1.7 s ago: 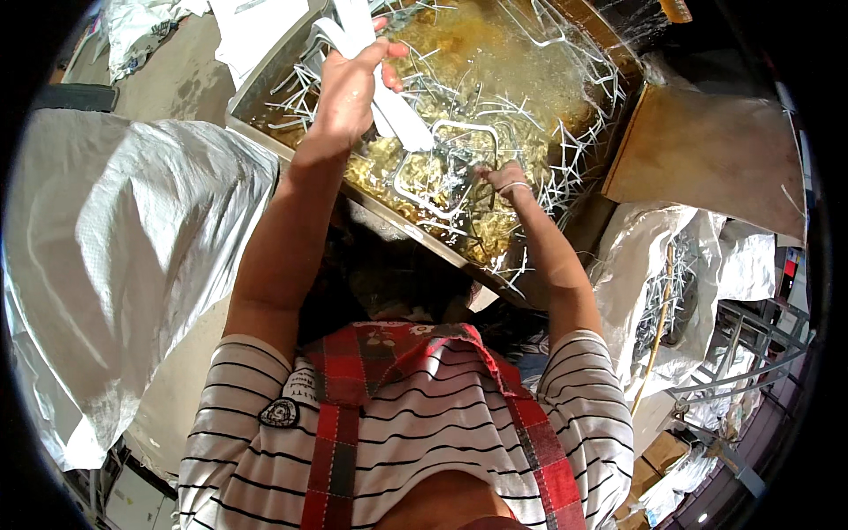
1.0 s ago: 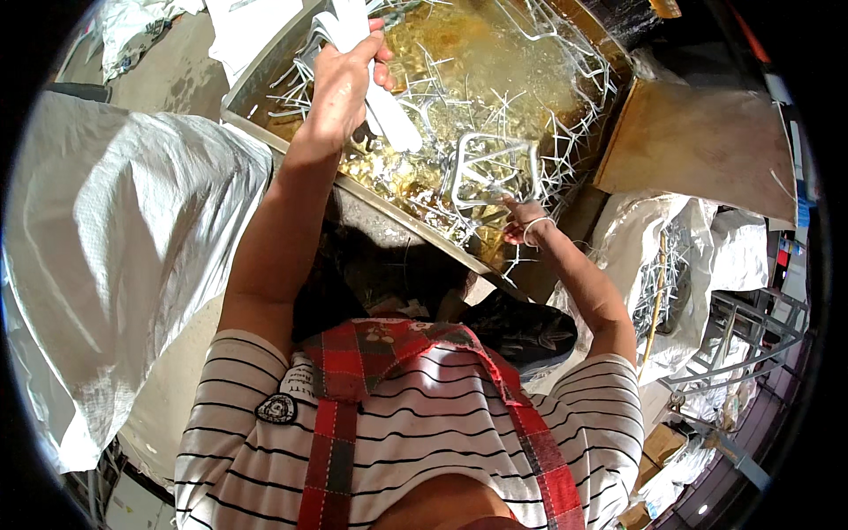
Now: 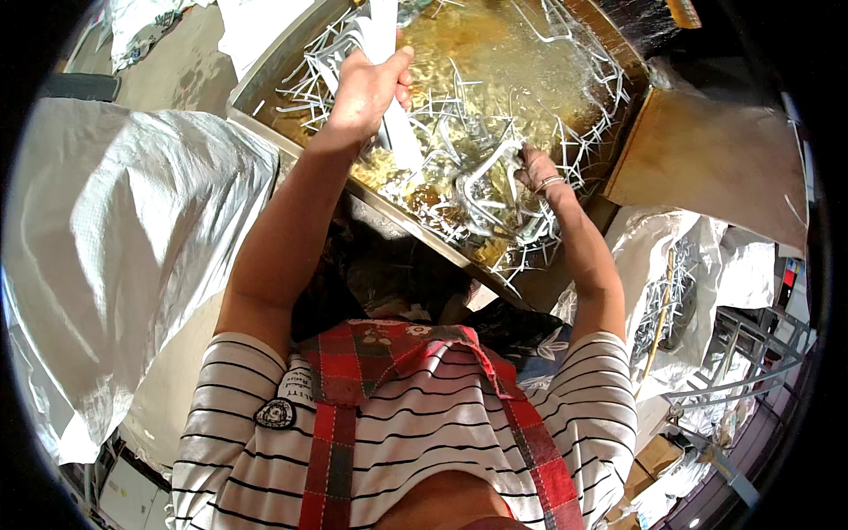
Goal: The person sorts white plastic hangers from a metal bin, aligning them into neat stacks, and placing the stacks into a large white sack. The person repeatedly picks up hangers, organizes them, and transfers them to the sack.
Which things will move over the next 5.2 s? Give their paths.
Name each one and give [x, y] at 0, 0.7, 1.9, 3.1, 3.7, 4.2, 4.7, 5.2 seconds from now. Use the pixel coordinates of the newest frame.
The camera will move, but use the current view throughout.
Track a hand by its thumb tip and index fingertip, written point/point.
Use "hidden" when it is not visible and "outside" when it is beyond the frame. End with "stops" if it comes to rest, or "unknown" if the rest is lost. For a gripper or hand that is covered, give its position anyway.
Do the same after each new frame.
large bundle of white plastic hangers: [378, 82] [428, 103] [379, 56] [373, 58] [452, 104] [441, 77] [383, 40] [462, 102]
small bunch of white plastic hangers: [490, 183] [505, 108] [573, 145] [483, 154] [534, 127] [494, 73] [577, 169] [528, 109]
left hand: [408, 52]/[408, 52] [459, 83]/[456, 85] [405, 64]/[381, 70] [417, 75]/[414, 69] [480, 112]/[483, 99] [425, 56]/[430, 51] [431, 60]/[421, 57] [466, 97]/[464, 95]
right hand: [516, 172]/[523, 158] [523, 104]/[543, 86] [622, 156]/[628, 145] [508, 150]/[520, 141] [562, 103]/[564, 102] [508, 154]/[500, 154] [608, 174]/[615, 168] [545, 79]/[576, 63]

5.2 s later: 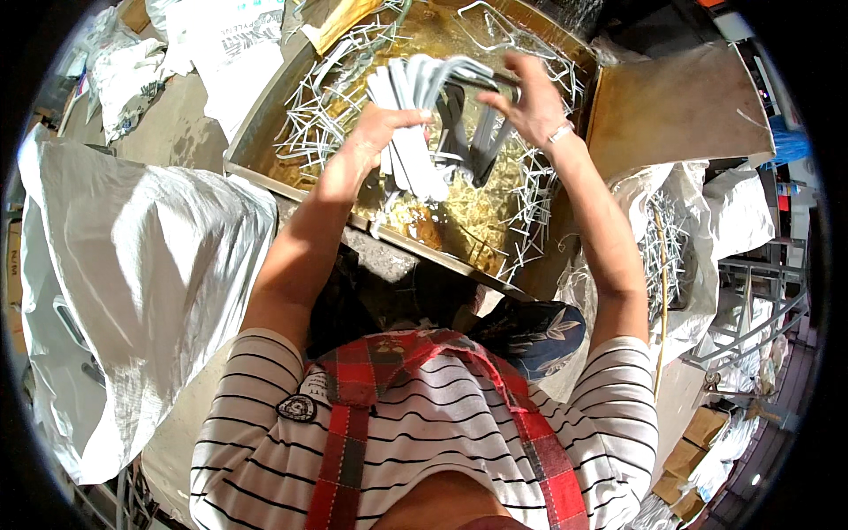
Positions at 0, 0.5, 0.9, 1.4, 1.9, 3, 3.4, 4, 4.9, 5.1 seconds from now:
large bundle of white plastic hangers: [424, 119] [420, 96] [434, 120] [417, 86] [421, 89] [397, 82] [370, 94] [359, 91] [403, 110] [418, 122]
thin white plastic sprue: hidden hidden hidden [443, 127] [445, 147] [444, 174] [429, 257] [508, 215] hidden hidden
left hand: [427, 115]/[426, 114] [381, 80]/[391, 90] [429, 101]/[432, 104] [380, 79]/[388, 84] [380, 89]/[385, 84] [343, 71]/[358, 77] [329, 83]/[340, 80] [331, 76]/[339, 75] [372, 75]/[390, 78] [390, 83]/[412, 86]
right hand: [486, 83]/[509, 62] [434, 172]/[432, 168] [471, 186]/[462, 167] [449, 132]/[463, 129] [473, 131]/[477, 139] [445, 125]/[441, 132] [392, 310]/[401, 302] [481, 212]/[458, 201] [560, 184]/[554, 180] [502, 172]/[495, 166]

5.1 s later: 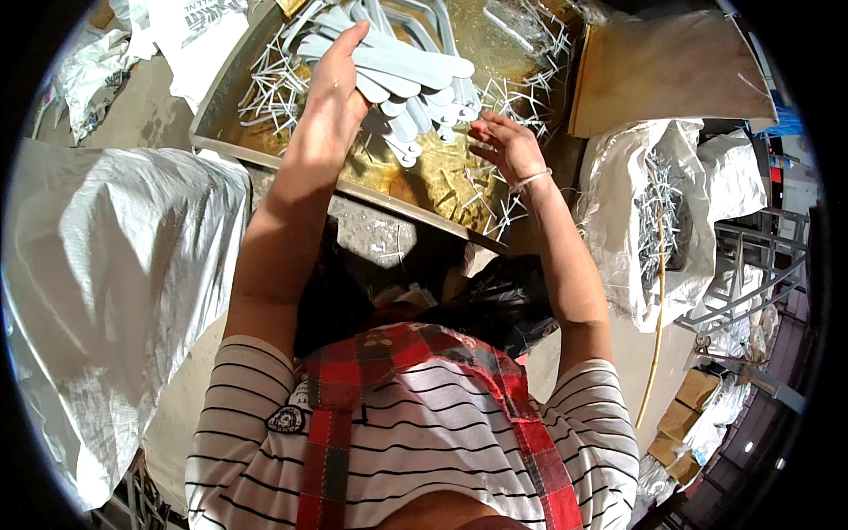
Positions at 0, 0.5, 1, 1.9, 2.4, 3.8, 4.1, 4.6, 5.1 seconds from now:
large bundle of white plastic hangers: [395, 69] [404, 87] [403, 103] [421, 100] [423, 89] [424, 83] [436, 75] stops
left hand: [362, 28]/[387, 32] [366, 36]/[396, 23] [381, 30]/[402, 31] [360, 36]/[398, 43] [415, 71]/[420, 57] [398, 53]/[427, 64] [450, 91]/[440, 78] [455, 113]/[439, 82] [452, 112]/[440, 80]
right hand: [491, 122]/[482, 116] [482, 125]/[475, 124] [473, 138]/[466, 138] [476, 142]/[460, 134] [483, 138]/[461, 131] [497, 146]/[473, 139] [503, 137]/[483, 127] [500, 133]/[477, 124] [488, 139]/[474, 130]

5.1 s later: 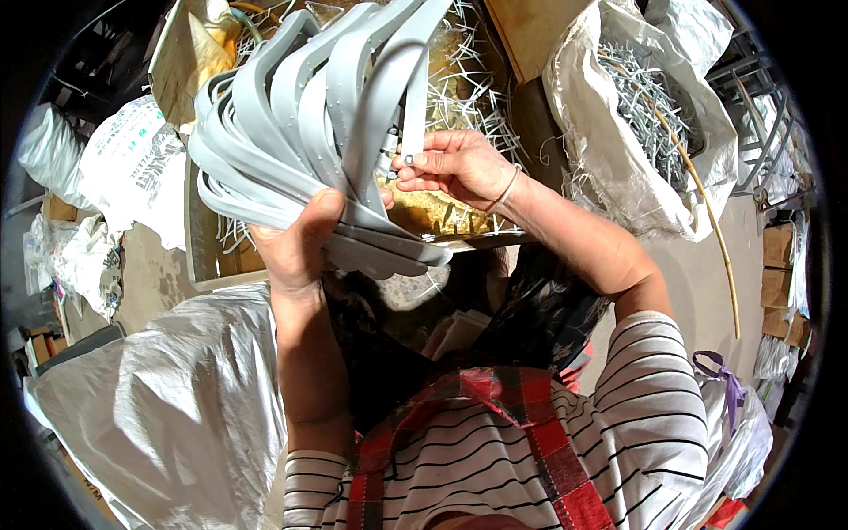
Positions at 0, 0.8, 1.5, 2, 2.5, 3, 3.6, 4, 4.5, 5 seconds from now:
large bundle of white plastic hangers: [318, 139] [312, 141] [307, 143] [403, 136] [425, 152] [374, 151] [346, 181] [360, 178] [404, 186] [69, 424]
left hand: [323, 186]/[316, 148] [288, 168]/[302, 137] [238, 160]/[279, 138] [416, 192]/[404, 134] [423, 175]/[417, 143] [289, 134]/[336, 142] [338, 144]/[356, 132] [359, 136]/[368, 123] [355, 174]/[386, 111] unknown
right hand: [418, 156]/[402, 155] [418, 152]/[400, 158] [427, 146]/[409, 155] [485, 56]/[427, 78] [476, 100]/[459, 105] [451, 203]/[434, 160] [412, 266]/[414, 195] [408, 192]/[406, 173] [447, 166]/[413, 151] [101, 228]/[98, 140]

